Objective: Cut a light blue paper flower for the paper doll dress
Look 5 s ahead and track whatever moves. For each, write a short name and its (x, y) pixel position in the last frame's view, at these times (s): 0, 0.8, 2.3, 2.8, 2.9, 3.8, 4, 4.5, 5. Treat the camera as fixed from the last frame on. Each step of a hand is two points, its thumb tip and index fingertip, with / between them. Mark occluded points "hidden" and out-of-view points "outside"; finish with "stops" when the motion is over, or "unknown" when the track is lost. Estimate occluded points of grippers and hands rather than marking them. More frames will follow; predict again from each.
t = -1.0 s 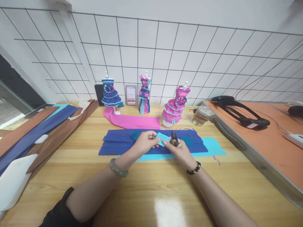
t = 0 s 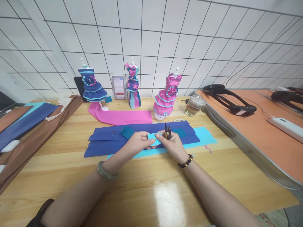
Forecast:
small light blue paper square: (154, 139) (151, 139) (147, 131) (148, 134) (148, 134) (148, 135) (149, 137) (149, 139) (150, 140)
black thread snips: (168, 133) (166, 133) (158, 136) stops
left hand: (158, 140)/(156, 141) (155, 141)/(153, 142) (150, 132)/(150, 133) (151, 134)/(150, 136) (151, 134)/(151, 135) (152, 135)/(151, 137) (153, 137)/(152, 140) (154, 138)/(154, 140) (154, 138)/(154, 140)
right hand: (157, 135)/(157, 138) (158, 135)/(156, 136) (161, 131)/(156, 142) (159, 132)/(156, 143) (159, 133)/(155, 144) (159, 133)/(156, 144) (158, 133)/(156, 145) (157, 134)/(157, 145) (161, 131)/(160, 143)

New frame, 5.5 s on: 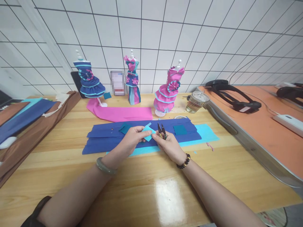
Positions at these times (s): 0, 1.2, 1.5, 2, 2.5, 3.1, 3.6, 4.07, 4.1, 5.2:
small light blue paper square: (149, 134) (153, 133) (151, 134) (151, 135) (151, 132) (150, 131) (150, 131) (149, 127) stops
black thread snips: (162, 132) (166, 130) (165, 130) (164, 131) (164, 131) (164, 131) (164, 131) (161, 129) (160, 131) (158, 140)
right hand: (154, 135)/(157, 139) (159, 130)/(159, 134) (157, 132)/(157, 135) (155, 133)/(158, 137) (155, 133)/(158, 137) (156, 132)/(157, 135) (156, 133)/(157, 136) (161, 129)/(156, 133) (162, 128)/(155, 134) (161, 130)/(155, 142)

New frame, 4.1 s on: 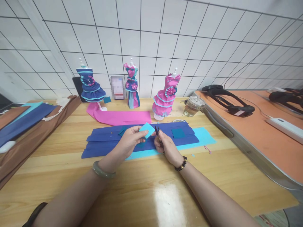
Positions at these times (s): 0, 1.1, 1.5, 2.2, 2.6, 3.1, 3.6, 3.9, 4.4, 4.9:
black thread snips: (158, 134) (157, 143) (157, 142) (157, 140) stops
right hand: (160, 132)/(154, 137) (159, 134)/(153, 145) (159, 134)/(155, 147) (160, 132)/(155, 146) stops

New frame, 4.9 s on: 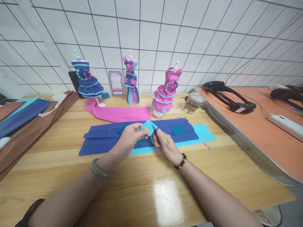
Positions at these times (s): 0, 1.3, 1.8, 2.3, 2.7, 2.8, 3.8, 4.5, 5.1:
left hand: (150, 129)/(151, 130) (148, 130)/(147, 121) (147, 131)/(148, 119) (146, 130)/(148, 118) (146, 130)/(148, 118) (146, 130)/(148, 118) (147, 130)/(149, 120) (148, 130)/(150, 121) (149, 133)/(151, 123)

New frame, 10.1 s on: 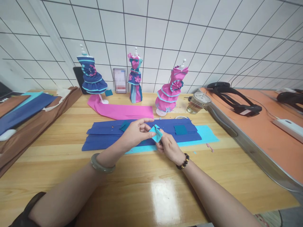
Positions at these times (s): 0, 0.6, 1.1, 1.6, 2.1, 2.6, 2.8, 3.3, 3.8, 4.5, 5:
small light blue paper square: (156, 134) (155, 134) (155, 135) (156, 136) (155, 137) (155, 137) (155, 137) (154, 136) (152, 136) (151, 134) (150, 134)

